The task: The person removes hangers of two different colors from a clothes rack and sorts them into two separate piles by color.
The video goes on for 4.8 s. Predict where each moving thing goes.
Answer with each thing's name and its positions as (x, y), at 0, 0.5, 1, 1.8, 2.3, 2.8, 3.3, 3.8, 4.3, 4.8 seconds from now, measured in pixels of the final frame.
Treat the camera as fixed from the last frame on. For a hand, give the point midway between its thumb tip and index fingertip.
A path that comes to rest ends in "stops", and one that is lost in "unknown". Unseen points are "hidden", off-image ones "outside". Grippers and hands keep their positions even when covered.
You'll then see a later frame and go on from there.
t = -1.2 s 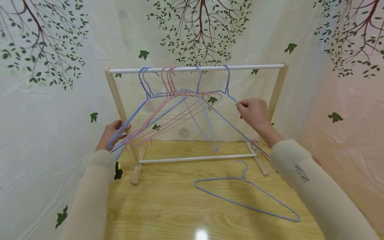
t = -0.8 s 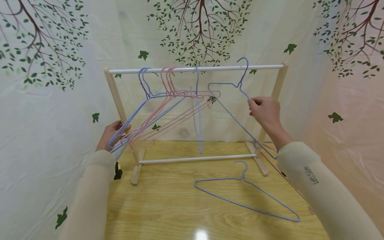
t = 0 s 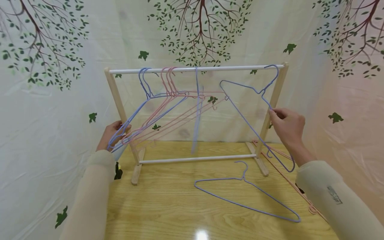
blue wire hanger: (259, 119) (265, 123) (261, 139) (258, 164) (252, 179) (250, 187) (250, 191) stops
right hand: (271, 110) (280, 124) (283, 141) (279, 163) (269, 176) (264, 176) (263, 179) (265, 177) (254, 151) (230, 120)

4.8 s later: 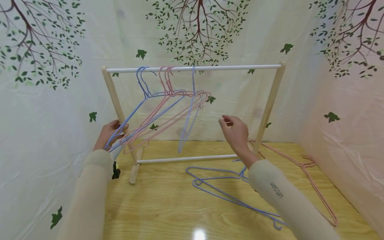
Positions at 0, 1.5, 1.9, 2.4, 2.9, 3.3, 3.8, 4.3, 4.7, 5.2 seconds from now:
pale blue wire hanger: (190, 116) (212, 116) (223, 114) (238, 111) (243, 108) (250, 106) (249, 114) (242, 126) (238, 140) (231, 159)
right hand: (222, 118) (215, 107) (231, 103) (249, 102) (257, 102) (264, 102) (266, 112) (263, 128) (260, 143) (252, 162)

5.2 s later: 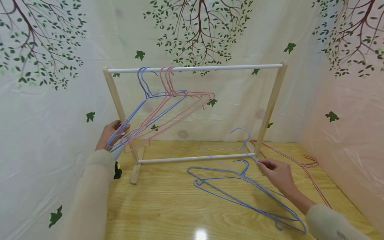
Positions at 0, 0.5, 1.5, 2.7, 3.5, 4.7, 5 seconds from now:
pale blue wire hanger: (243, 164) (254, 189) (258, 198) (272, 210) stops
right hand: (258, 164) (254, 180) (259, 182) (253, 161) (196, 126) (155, 122) (160, 125)

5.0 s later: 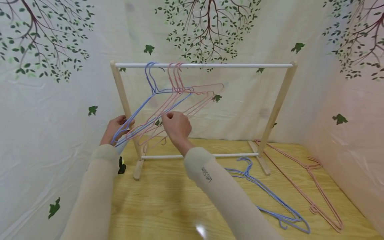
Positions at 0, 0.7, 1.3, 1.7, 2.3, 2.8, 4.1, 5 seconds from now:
pink wire hanger: (179, 108) (184, 117) (211, 110) (215, 110) (226, 109) (244, 107) (270, 121) (287, 141)
right hand: (165, 119) (183, 123) (221, 113) (228, 108) (241, 107) (264, 106) (289, 129) (308, 156)

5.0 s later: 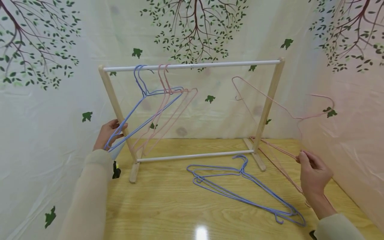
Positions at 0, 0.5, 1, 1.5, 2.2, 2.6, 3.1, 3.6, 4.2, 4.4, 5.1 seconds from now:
pink wire hanger: (281, 137) (304, 139) (327, 144) (331, 149) (310, 159) (297, 166) (296, 173) (294, 176) stops
right hand: (302, 151) (326, 159) (349, 164) (353, 167) (320, 172) (310, 171) (315, 167) (317, 165) (313, 163) (305, 158) (245, 135)

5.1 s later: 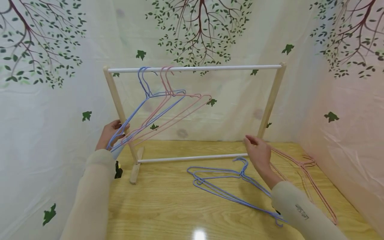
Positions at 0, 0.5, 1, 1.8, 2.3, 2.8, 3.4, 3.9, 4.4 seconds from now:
pink wire hanger: (171, 114) (171, 114) (171, 114) (170, 113) (169, 113) (173, 116) (181, 120) (195, 117) (203, 114)
right hand: (246, 137) (204, 120) (175, 110) (165, 105) (162, 105) (166, 108) (180, 113) (198, 107) (209, 102)

